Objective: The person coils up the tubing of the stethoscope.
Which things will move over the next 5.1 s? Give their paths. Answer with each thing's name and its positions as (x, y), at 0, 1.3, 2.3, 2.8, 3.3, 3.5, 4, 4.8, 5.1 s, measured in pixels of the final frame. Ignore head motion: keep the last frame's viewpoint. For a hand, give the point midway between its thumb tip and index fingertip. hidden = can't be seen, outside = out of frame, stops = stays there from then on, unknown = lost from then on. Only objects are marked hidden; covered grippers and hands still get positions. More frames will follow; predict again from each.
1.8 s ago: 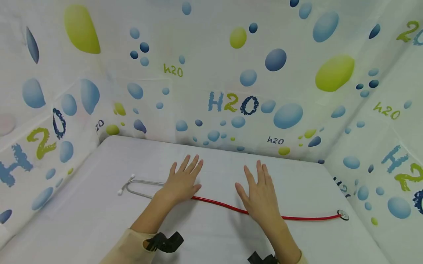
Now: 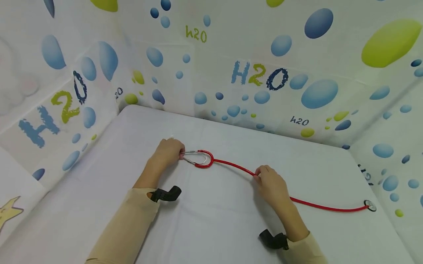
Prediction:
red stethoscope: (238, 166) (267, 147) (248, 161) (256, 179) (262, 183) (264, 182) (267, 165) (248, 155) (245, 154)
left hand: (177, 157) (215, 152) (219, 154) (228, 169) (236, 173) (238, 172) (242, 159) (226, 149) (224, 149)
right hand: (250, 178) (283, 158) (235, 183) (249, 172) (260, 166) (265, 163) (259, 162) (237, 176) (236, 178)

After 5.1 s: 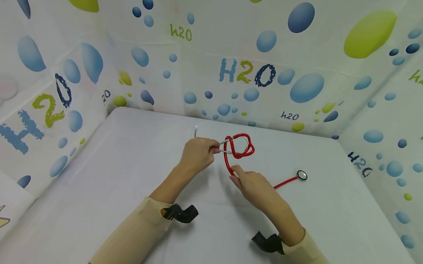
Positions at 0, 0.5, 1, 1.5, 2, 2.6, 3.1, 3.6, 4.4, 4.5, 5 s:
red stethoscope: (235, 152) (235, 153) (237, 160) (251, 175) (260, 185) (261, 170) (247, 149) (239, 144) (235, 154) (236, 158) (242, 169)
left hand: (213, 148) (212, 150) (214, 158) (227, 171) (238, 178) (237, 164) (224, 146) (217, 142) (212, 156) (212, 160) (222, 169)
right hand: (227, 177) (234, 178) (236, 178) (249, 168) (254, 164) (259, 156) (247, 159) (238, 170) (239, 180) (241, 180) (244, 176)

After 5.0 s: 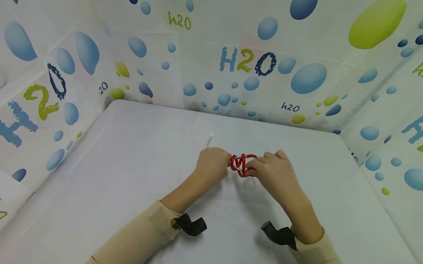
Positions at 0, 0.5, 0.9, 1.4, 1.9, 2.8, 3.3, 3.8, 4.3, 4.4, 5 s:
red stethoscope: (241, 165) (248, 175) (248, 181) (255, 184) (259, 180) (243, 144) (232, 136) (230, 147) (235, 150) stops
left hand: (221, 165) (228, 169) (230, 172) (236, 174) (239, 169) (220, 137) (209, 133) (209, 145) (215, 151) stops
right hand: (243, 172) (247, 168) (243, 170) (248, 169) (253, 162) (241, 159) (228, 161) (220, 171) (231, 160) (234, 158) (237, 157)

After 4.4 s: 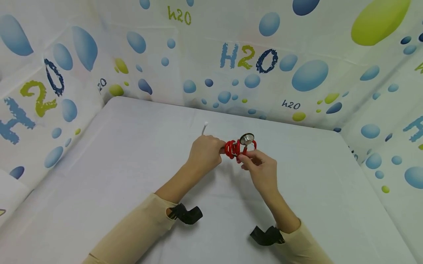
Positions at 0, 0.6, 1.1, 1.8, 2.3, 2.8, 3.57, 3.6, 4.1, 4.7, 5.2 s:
red stethoscope: (237, 148) (239, 147) (239, 146) (238, 148) (238, 148) (239, 146) (234, 150) (233, 150) (228, 153) (225, 158) (224, 158)
left hand: (217, 149) (218, 148) (217, 147) (218, 146) (217, 144) (218, 144) (212, 151) (211, 152) (206, 154) (204, 158) (202, 156)
right hand: (234, 156) (238, 155) (235, 157) (231, 160) (231, 160) (234, 157) (231, 159) (231, 160) (226, 164) (223, 167) (222, 169)

